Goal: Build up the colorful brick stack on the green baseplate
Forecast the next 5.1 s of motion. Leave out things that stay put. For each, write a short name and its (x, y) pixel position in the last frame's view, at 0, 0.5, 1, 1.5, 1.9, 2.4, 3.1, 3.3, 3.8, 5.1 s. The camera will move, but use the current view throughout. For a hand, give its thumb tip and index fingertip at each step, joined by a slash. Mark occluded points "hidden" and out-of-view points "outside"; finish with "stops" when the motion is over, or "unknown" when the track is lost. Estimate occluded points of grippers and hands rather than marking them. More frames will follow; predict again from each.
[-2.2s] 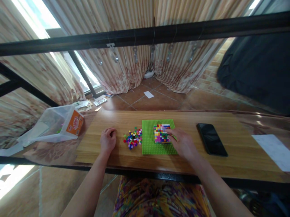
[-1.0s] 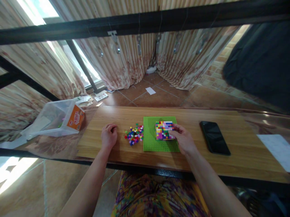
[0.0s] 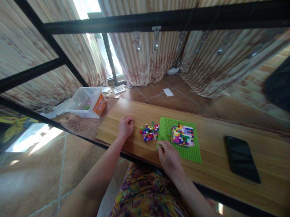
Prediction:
small blue brick: hidden hidden hidden hidden hidden hidden (193, 144) (201, 141) (195, 139) (194, 137)
right hand: (160, 146)/(156, 144) (159, 137)/(155, 134) (157, 136)/(154, 136) (155, 135)/(154, 137) (156, 134)/(153, 136) (147, 130)/(145, 131) (194, 147)/(192, 142) (203, 143)/(199, 140) (198, 141)/(196, 139) (195, 137)/(192, 139)

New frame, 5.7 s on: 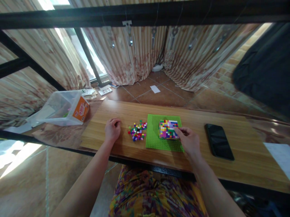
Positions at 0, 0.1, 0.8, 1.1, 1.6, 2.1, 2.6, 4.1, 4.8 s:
small dark brick: hidden hidden hidden hidden hidden hidden (146, 133) (179, 131) (178, 131)
right hand: (174, 128)/(176, 130) (175, 128)/(176, 129) (147, 137)/(144, 136) (142, 133)/(139, 132) (143, 132)/(141, 134) (140, 130)/(137, 131) (148, 134)/(146, 134) (181, 131)/(179, 130) (179, 131)/(177, 132)

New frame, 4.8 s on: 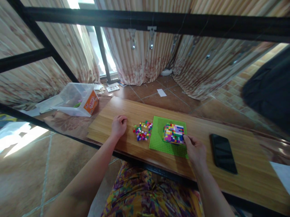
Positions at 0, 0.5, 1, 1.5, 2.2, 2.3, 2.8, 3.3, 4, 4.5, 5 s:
small violet brick: hidden hidden hidden (145, 130) (185, 141) (184, 141) (184, 140) (183, 138) hidden hidden hidden
right hand: (184, 136)/(182, 137) (164, 139)/(160, 137) (146, 134)/(142, 133) (146, 132)/(144, 133) (187, 143)/(187, 143) (185, 142)/(185, 143) (186, 142)/(184, 141) (184, 137)/(183, 137) (184, 139)/(184, 138) (145, 140)/(143, 136) (145, 136)/(141, 133)

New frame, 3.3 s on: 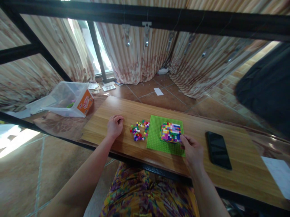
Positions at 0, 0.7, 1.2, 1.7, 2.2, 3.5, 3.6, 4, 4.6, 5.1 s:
small red brick: hidden hidden hidden hidden (139, 132) (181, 138) (179, 136) (176, 135) (177, 132) (176, 132)
right hand: (181, 135)/(180, 136) (181, 138)/(180, 137) (142, 140)/(140, 136) (142, 136)/(138, 133) (138, 133)/(137, 133) (182, 141)/(180, 138) (180, 139)/(177, 136) (176, 137)/(174, 136) (178, 132)/(182, 128) (176, 131)/(179, 128)

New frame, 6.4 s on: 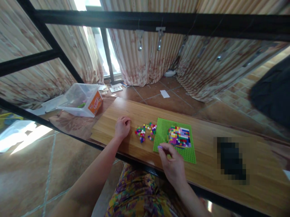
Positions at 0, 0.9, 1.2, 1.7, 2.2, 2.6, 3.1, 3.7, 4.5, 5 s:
small light purple brick: (160, 148) (185, 144) (184, 142) (185, 140) (184, 138) hidden hidden hidden hidden hidden
blue square brick: (142, 141) (142, 141) (142, 141) (142, 141) (142, 141) (142, 141) (142, 141) (170, 149) (184, 143) (184, 144)
right hand: (161, 149)/(159, 148) (186, 148)/(185, 145) (186, 143)/(185, 142) (188, 143)/(186, 140) (184, 138)/(188, 134) (184, 139)/(190, 134) (142, 144)/(141, 138) (169, 151)/(171, 148) (182, 144)/(188, 144) (183, 146)/(184, 144)

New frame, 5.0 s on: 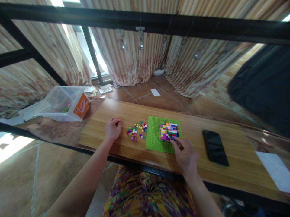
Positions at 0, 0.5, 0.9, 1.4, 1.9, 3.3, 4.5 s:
right hand: (173, 141)/(174, 139) (173, 139)/(178, 136) (175, 139)/(179, 136) (176, 137)/(177, 135) (174, 138)/(180, 134) (139, 128)/(140, 122) (138, 127)/(137, 128)

